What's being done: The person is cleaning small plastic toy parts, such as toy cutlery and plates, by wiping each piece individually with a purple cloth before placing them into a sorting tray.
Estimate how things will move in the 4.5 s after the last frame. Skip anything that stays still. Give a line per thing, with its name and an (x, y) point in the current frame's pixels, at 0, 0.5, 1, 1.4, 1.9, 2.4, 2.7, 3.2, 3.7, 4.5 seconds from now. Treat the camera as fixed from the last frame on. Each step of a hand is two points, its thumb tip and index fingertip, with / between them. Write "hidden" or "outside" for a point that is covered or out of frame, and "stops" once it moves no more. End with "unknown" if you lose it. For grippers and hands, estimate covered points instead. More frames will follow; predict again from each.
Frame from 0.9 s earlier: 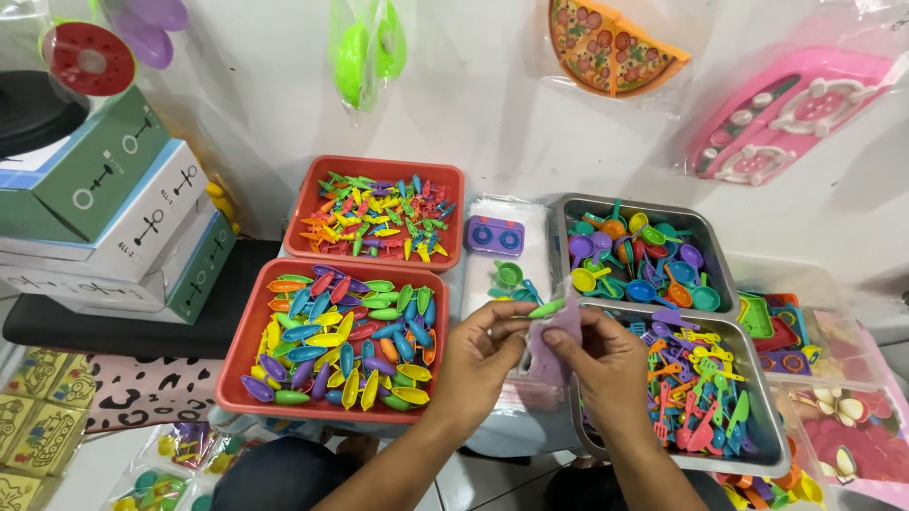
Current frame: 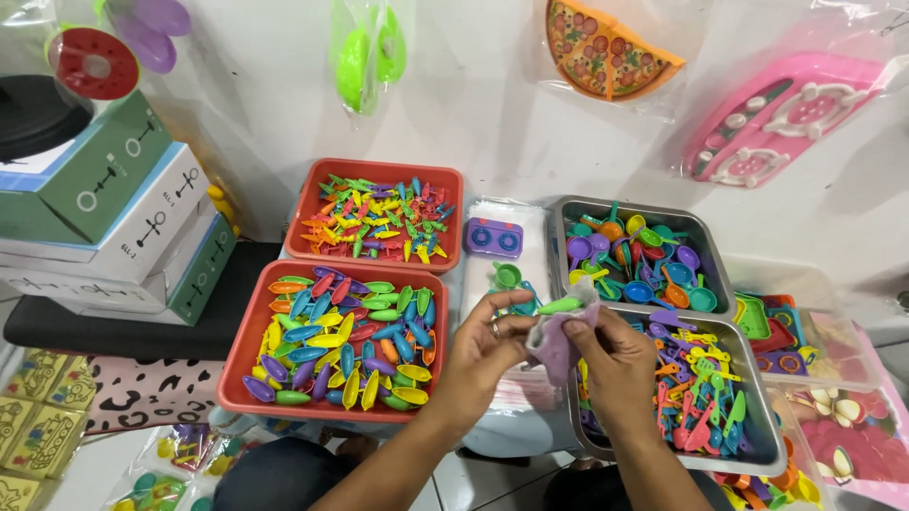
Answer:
purple cloth: (558, 338) (552, 355) (565, 341) (641, 312) (615, 327) (567, 374) (547, 351) (546, 379) (538, 372) (565, 365)
small green toy vegetable piece: (558, 305) (564, 329) (526, 304) (501, 315) stops
left hand: (525, 349)/(529, 296) (531, 342)/(526, 297) (517, 319)/(519, 299) (503, 312)/(510, 270) (629, 380)/(583, 287) (563, 345)/(529, 366) (528, 330)/(525, 340) (538, 350)/(559, 356) (534, 351)/(551, 344) (528, 383)/(520, 379)
right hand: (572, 328)/(568, 309) (546, 359)/(549, 336) (580, 327)/(574, 316) (768, 294)/(695, 328) (620, 312)/(619, 304) (585, 356)/(579, 329) (571, 361)/(580, 348) (563, 345)/(573, 334) (545, 405)/(560, 304) (610, 327)/(599, 316)

